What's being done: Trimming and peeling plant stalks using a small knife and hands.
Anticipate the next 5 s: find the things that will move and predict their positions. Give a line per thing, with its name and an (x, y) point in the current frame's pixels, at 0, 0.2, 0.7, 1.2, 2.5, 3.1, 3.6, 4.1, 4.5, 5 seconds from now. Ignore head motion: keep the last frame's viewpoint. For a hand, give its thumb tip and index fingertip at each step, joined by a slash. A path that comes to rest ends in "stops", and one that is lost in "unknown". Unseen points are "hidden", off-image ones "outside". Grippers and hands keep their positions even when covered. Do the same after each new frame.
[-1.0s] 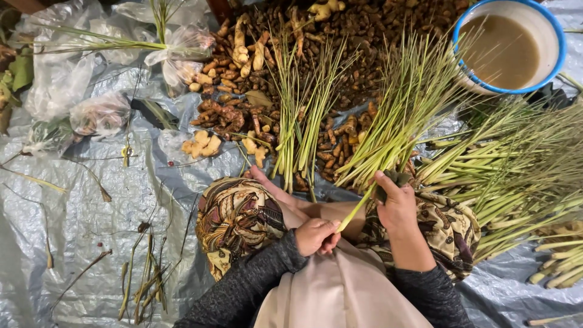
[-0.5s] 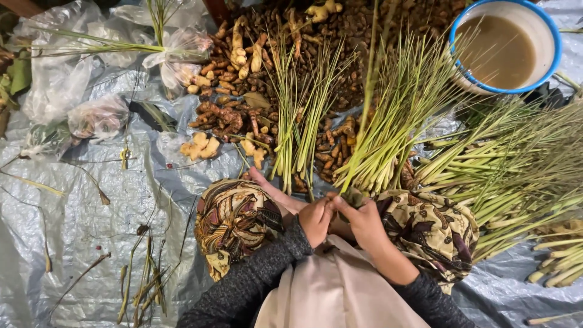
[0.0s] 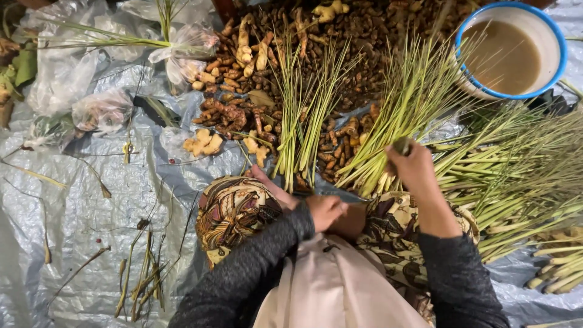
pale green lemongrass stalk: hidden hidden (310, 131) (341, 115) (379, 193) (364, 160) (372, 184) (384, 187) (367, 167) (377, 187)
dark green scrubbing cloth: (398, 151) (400, 150) (405, 161) (368, 164) (395, 171) (341, 196) (379, 172) (417, 160) (348, 199) (387, 176)
left hand: (349, 207)/(339, 218) (327, 176)/(315, 180) (306, 162)/(300, 167) (344, 182)/(339, 181) (345, 223)/(341, 239) (332, 195)/(331, 214) (341, 208)/(333, 235) (340, 220)/(334, 235) (335, 194)/(340, 223) (338, 211)/(330, 240)
right hand: (387, 152)/(392, 153) (386, 155)/(397, 158) (409, 144)/(414, 150) (385, 168)/(385, 170) (408, 161)/(408, 164) (344, 199)/(342, 193) (384, 166)/(388, 164) (426, 157)/(430, 155) (341, 203)/(345, 200) (393, 166)/(397, 169)

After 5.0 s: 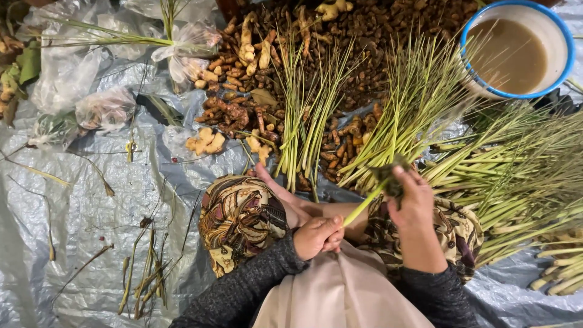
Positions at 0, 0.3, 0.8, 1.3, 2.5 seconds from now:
pale green lemongrass stalk: (380, 189) (382, 187) (370, 164) (383, 187) (379, 182)
dark green scrubbing cloth: (390, 178) (406, 171) (350, 197) (403, 173) (392, 170)
left hand: (340, 212)/(332, 241) (343, 219)/(336, 209) (345, 204)/(337, 228) (336, 221)/(333, 250) (343, 216)/(340, 237)
right hand: (396, 168)/(400, 170) (414, 163)/(418, 166) (345, 196)/(350, 197) (407, 163)/(412, 166) (393, 162)/(393, 162)

